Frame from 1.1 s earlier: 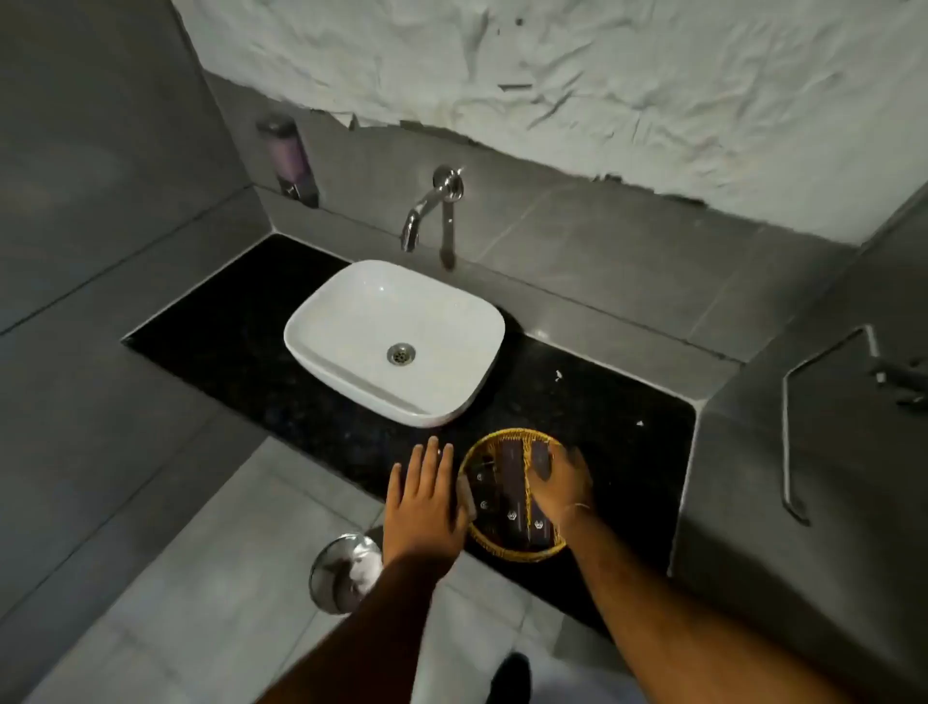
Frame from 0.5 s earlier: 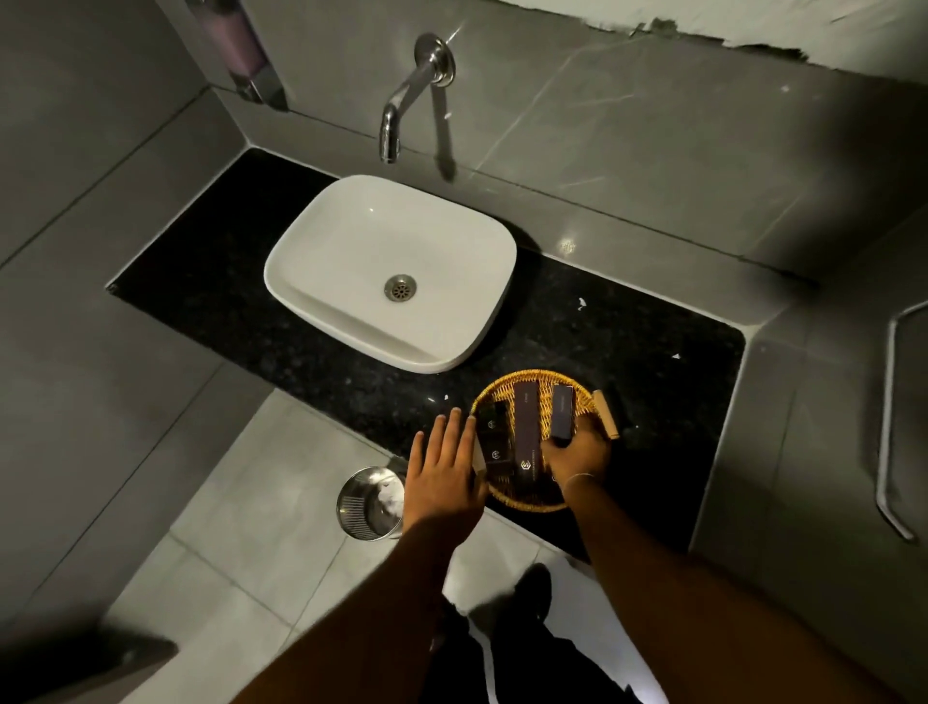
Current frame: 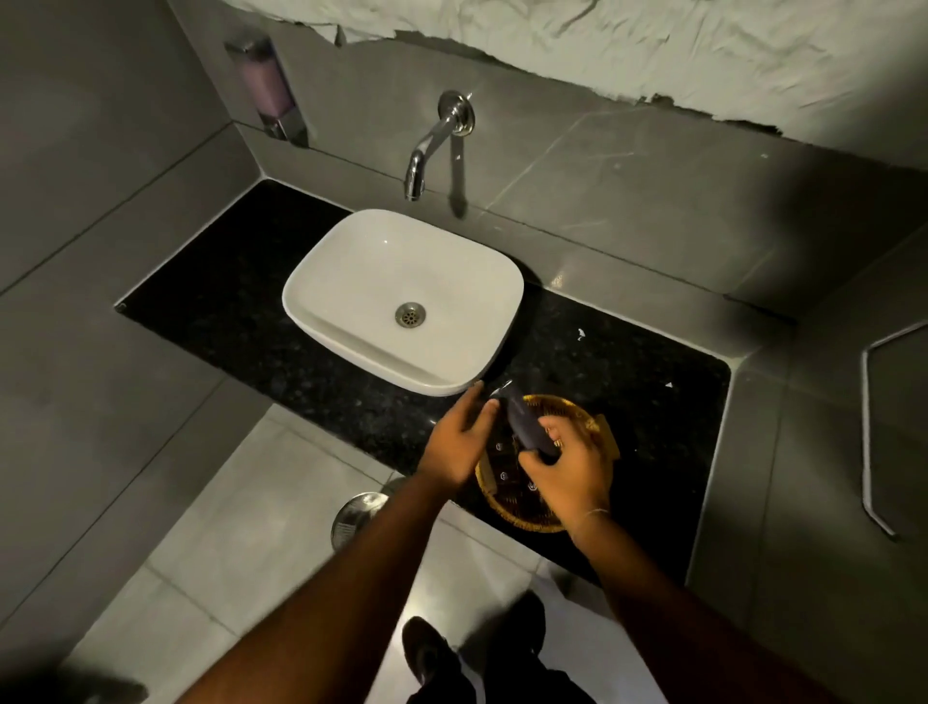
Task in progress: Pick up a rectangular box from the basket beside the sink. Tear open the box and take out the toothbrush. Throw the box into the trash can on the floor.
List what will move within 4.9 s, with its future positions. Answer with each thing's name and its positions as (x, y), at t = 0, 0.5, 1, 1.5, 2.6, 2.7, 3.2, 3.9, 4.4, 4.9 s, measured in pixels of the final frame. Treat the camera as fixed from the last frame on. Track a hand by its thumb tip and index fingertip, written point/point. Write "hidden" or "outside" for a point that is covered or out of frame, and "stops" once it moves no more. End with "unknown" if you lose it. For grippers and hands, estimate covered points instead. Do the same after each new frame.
long dark rectangular box: (529, 425) (506, 428) (496, 427) (499, 408) (522, 379) (519, 371) (480, 338) (461, 351) (398, 370) (359, 532)
white toothbrush: hidden hidden hidden hidden hidden hidden (549, 421) (584, 388) (569, 380) (431, 440)
small white and blue toothpaste tube: hidden hidden hidden hidden (553, 448) (553, 448) (565, 430) (618, 415) (601, 413) (463, 459)
left hand: (496, 404)/(489, 387) (456, 400)/(475, 392) (434, 402)/(454, 403) (431, 378)/(454, 365) (499, 368)/(505, 326) (499, 356)/(500, 314) (439, 305)/(433, 283) (400, 367)/(409, 364) (390, 431)/(399, 413) (362, 552)/(366, 554)
right hand: (524, 456)/(536, 432) (493, 453)/(500, 418) (482, 455)/(485, 417) (474, 429)/(477, 400) (544, 413)/(521, 421) (546, 419)/(522, 426) (562, 405)/(540, 418) (608, 408)/(595, 406) (591, 408)/(582, 406) (452, 459)/(448, 459)

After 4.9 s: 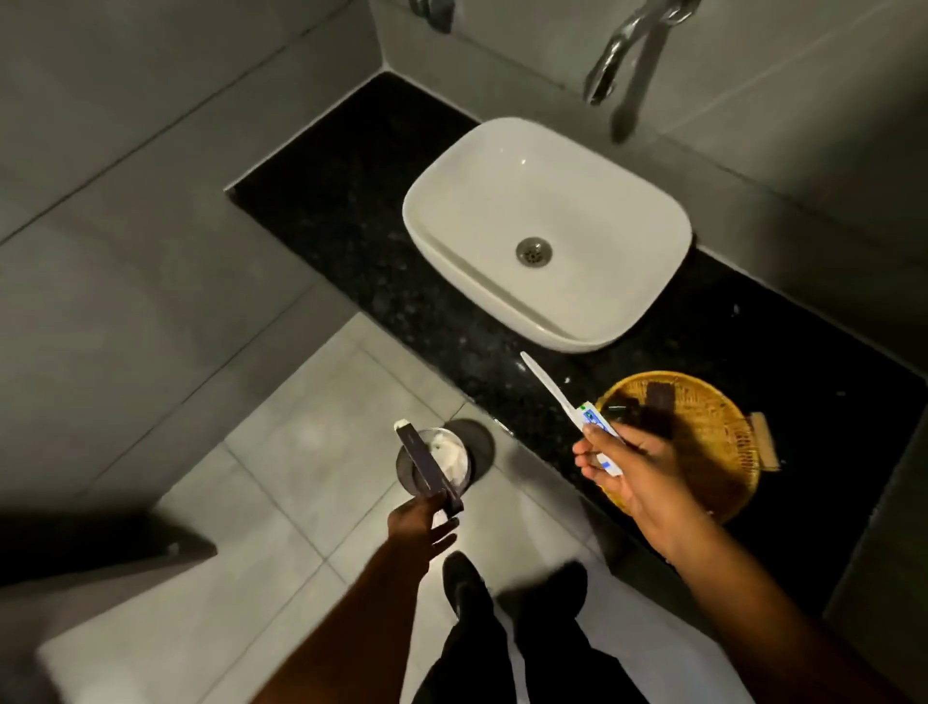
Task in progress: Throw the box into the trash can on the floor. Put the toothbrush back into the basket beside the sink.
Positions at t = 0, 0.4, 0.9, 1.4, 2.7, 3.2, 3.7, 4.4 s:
long dark rectangular box: (429, 469) (419, 468) (449, 466) stops
white toothbrush: (564, 404) (478, 419) (474, 414) (649, 406) (701, 467) (698, 460) (689, 451) (709, 449)
small white and blue toothpaste tube: (600, 434) (510, 442) (505, 438) (678, 446) (817, 471) (735, 482) (711, 464) hidden
left hand: (452, 500)/(454, 502) (435, 489)/(435, 490) (418, 514)/(416, 506) (636, 397)/(648, 419) (694, 468)/(685, 473) (691, 449)/(682, 455) (680, 449)/(673, 452) (652, 427)/(648, 395)
right hand: (587, 431)/(580, 429) (501, 439)/(492, 440) (496, 437)/(488, 439) (658, 443)/(652, 442) (828, 466)/(790, 463) (741, 486)/(730, 479) (713, 472)/(704, 478) (735, 424)/(727, 433)

